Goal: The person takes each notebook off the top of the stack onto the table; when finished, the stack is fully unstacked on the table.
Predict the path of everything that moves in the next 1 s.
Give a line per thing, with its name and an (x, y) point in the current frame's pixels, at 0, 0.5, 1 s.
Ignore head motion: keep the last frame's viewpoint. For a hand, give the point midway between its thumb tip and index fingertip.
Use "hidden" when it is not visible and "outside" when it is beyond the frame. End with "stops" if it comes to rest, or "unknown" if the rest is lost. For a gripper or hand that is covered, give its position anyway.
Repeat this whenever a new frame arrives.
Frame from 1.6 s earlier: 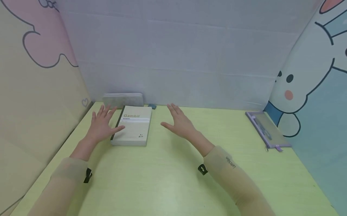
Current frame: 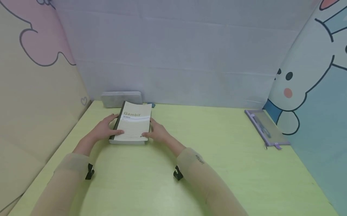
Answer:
beige Gambit notebook: (133, 121) (140, 113) (154, 106)
left hand: (120, 123) (124, 114) (137, 106)
right hand: (145, 125) (153, 116) (168, 109)

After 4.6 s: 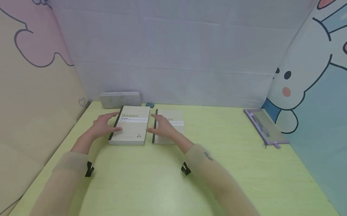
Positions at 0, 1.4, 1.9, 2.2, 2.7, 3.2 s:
beige Gambit notebook: (132, 122) (132, 122) (136, 118) (141, 113) (153, 105) (174, 99)
left hand: (120, 120) (119, 120) (121, 115) (126, 111) (136, 104) (157, 97)
right hand: (148, 122) (142, 127) (147, 120) (154, 115) (167, 105) (188, 100)

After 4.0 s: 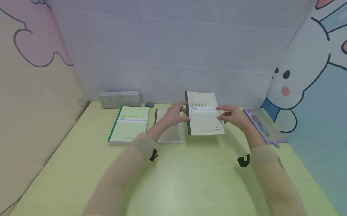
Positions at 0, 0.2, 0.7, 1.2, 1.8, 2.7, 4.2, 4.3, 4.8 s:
beige Gambit notebook: (204, 113) (206, 117) (204, 123) (202, 126) stops
left hand: (187, 110) (190, 115) (190, 123) (190, 127) (184, 122) (142, 115) (118, 125) (118, 125) (118, 122)
right hand: (216, 113) (218, 117) (214, 125) (212, 127) (206, 116) (173, 111) (139, 131) stops

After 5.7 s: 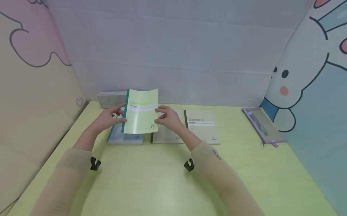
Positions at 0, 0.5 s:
green Gambit notebook: (141, 111) (159, 99)
left hand: (125, 111) (142, 101)
right hand: (154, 115) (174, 104)

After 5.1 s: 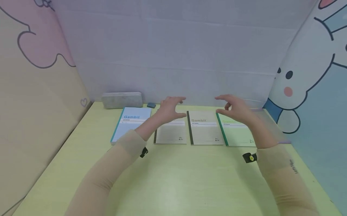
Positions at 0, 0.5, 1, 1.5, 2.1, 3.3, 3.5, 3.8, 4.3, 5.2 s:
blue Gambit notebook: (132, 124) (132, 124) (132, 124) (132, 124) (132, 124) (133, 125) (134, 123) (134, 122) (134, 124) (130, 148)
left hand: (186, 106) (154, 102) (133, 107) (122, 116) (121, 122) (121, 123) (121, 121) (119, 119) (118, 120) (114, 135)
right hand: (215, 105) (187, 106) (165, 113) (151, 121) (145, 127) (145, 128) (145, 127) (146, 124) (147, 127) (145, 147)

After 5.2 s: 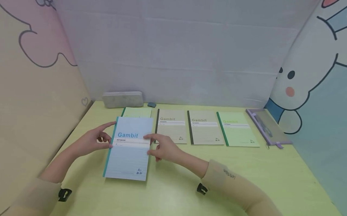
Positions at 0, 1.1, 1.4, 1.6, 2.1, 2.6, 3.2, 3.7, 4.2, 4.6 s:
blue Gambit notebook: (130, 147) (119, 174) stops
green Gambit notebook: (136, 113) (136, 113) (136, 113) (136, 113) (136, 113) (136, 113) (136, 113) (136, 113) (136, 113) (137, 125)
left hand: (114, 134) (108, 163) (109, 162) (110, 160) (113, 143) (119, 129) (121, 125) stops
right hand: (144, 146) (135, 172) (135, 172) (135, 170) (141, 149) (147, 129) (144, 130) (143, 130) unknown

